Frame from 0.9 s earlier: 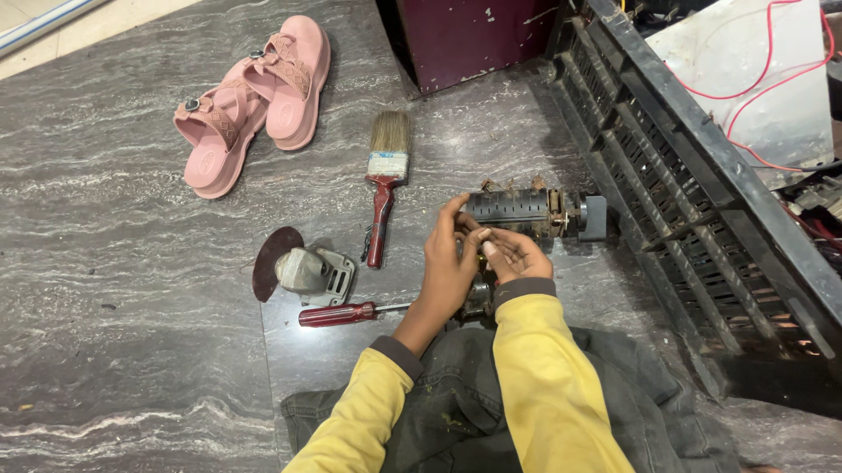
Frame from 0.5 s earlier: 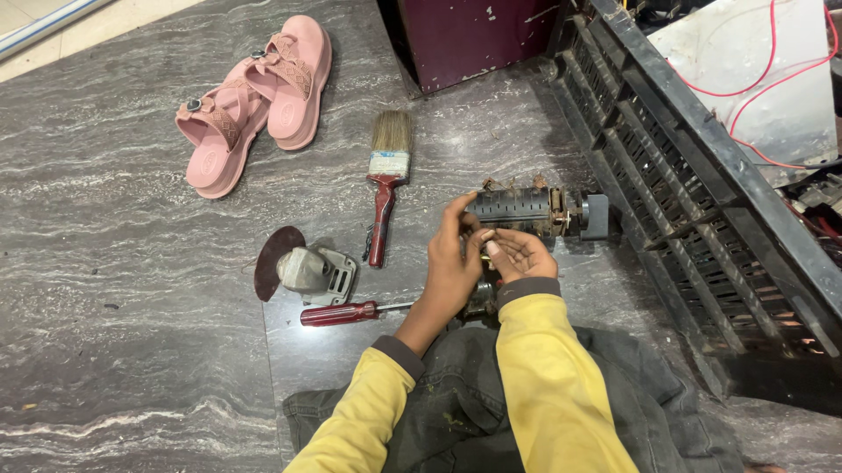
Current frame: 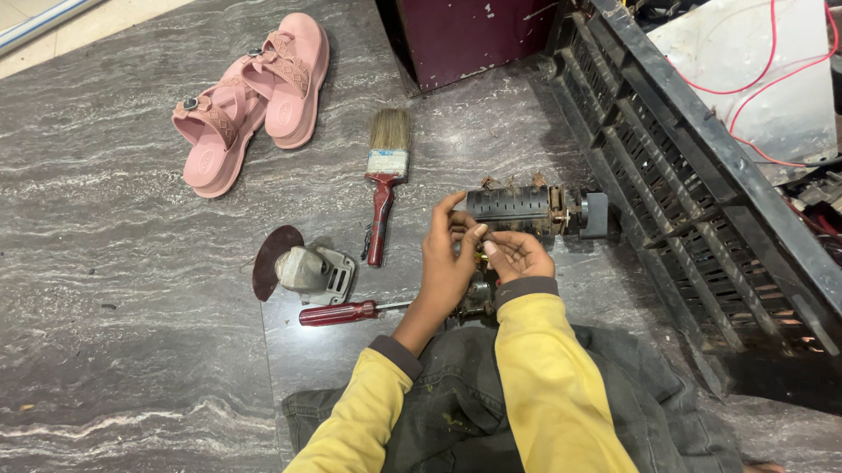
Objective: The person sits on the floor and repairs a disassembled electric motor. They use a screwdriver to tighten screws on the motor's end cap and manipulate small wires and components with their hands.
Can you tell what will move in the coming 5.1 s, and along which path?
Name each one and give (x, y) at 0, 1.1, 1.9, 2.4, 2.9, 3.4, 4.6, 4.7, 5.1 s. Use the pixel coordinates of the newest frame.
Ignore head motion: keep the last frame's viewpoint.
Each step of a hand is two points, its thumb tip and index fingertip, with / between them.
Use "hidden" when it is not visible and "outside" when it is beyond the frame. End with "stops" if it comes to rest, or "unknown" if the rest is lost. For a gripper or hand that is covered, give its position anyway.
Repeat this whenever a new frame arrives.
left hand: (482, 228)/(464, 194) (484, 239)/(469, 192) (480, 235)/(471, 207) (489, 244)/(485, 206) (491, 240)/(483, 211) (489, 244)/(485, 202) (490, 243)/(475, 198) (485, 244)/(482, 199) (493, 240)/(474, 207)

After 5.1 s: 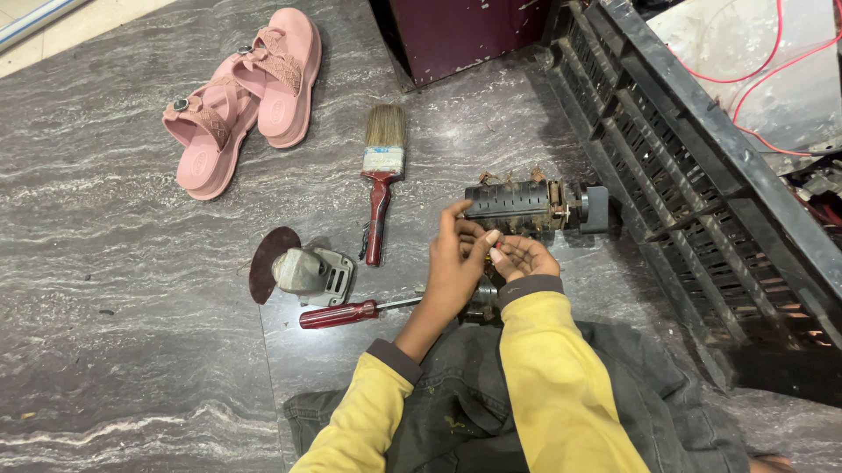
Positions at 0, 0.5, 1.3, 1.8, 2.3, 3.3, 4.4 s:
left hand: (494, 236)/(473, 203) (490, 241)/(477, 192) (492, 240)/(461, 187) (497, 240)/(476, 199) (499, 238)/(478, 199) (500, 234)/(491, 199) (491, 250)/(495, 166)

